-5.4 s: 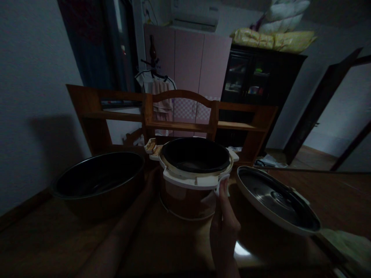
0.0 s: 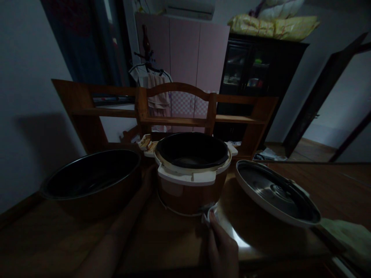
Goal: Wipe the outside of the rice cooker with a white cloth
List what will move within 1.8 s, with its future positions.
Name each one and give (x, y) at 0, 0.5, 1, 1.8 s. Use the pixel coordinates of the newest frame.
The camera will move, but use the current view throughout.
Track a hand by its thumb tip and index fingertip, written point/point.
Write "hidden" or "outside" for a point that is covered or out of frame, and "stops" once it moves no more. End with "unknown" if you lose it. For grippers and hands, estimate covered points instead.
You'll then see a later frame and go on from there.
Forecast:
white cloth: (209, 215) (215, 223) (220, 202) (219, 204)
right hand: (212, 228)/(207, 212) (219, 224)/(216, 217) (224, 209)/(220, 201) (223, 208)/(220, 199)

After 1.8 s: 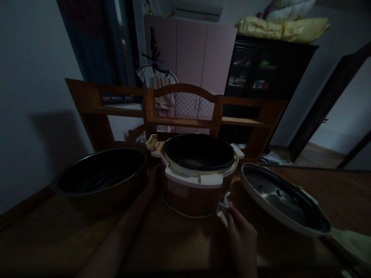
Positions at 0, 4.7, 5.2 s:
white cloth: (224, 207) (225, 201) (228, 195)
right hand: (228, 212)/(225, 202) (228, 205)/(222, 193) (230, 199)/(223, 189)

